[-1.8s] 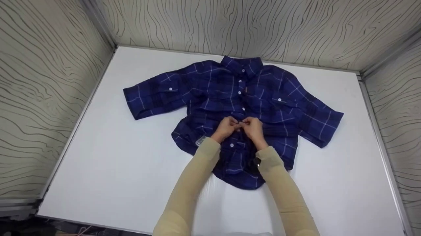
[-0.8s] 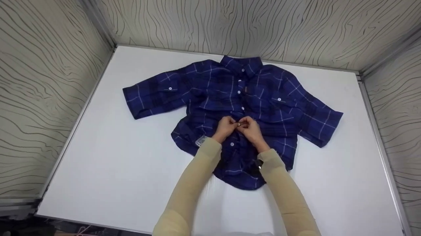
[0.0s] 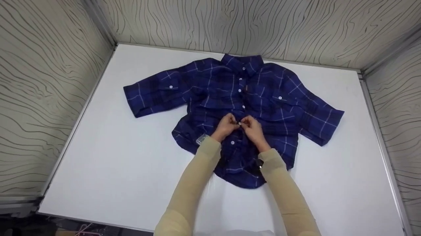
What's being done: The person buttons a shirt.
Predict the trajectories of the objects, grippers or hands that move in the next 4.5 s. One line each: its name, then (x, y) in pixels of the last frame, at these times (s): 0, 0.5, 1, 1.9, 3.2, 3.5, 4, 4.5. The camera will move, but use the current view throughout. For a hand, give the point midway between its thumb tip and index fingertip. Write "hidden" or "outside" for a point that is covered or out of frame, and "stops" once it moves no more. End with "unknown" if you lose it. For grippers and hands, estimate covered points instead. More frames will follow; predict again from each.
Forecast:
right hand: (246, 129) (247, 137) (248, 130) (244, 136) (242, 131) (239, 132) (241, 131) (249, 166)

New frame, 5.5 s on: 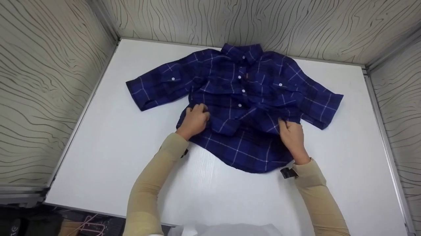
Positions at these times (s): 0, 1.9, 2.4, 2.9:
left hand: (212, 123) (209, 127) (180, 108) (192, 99)

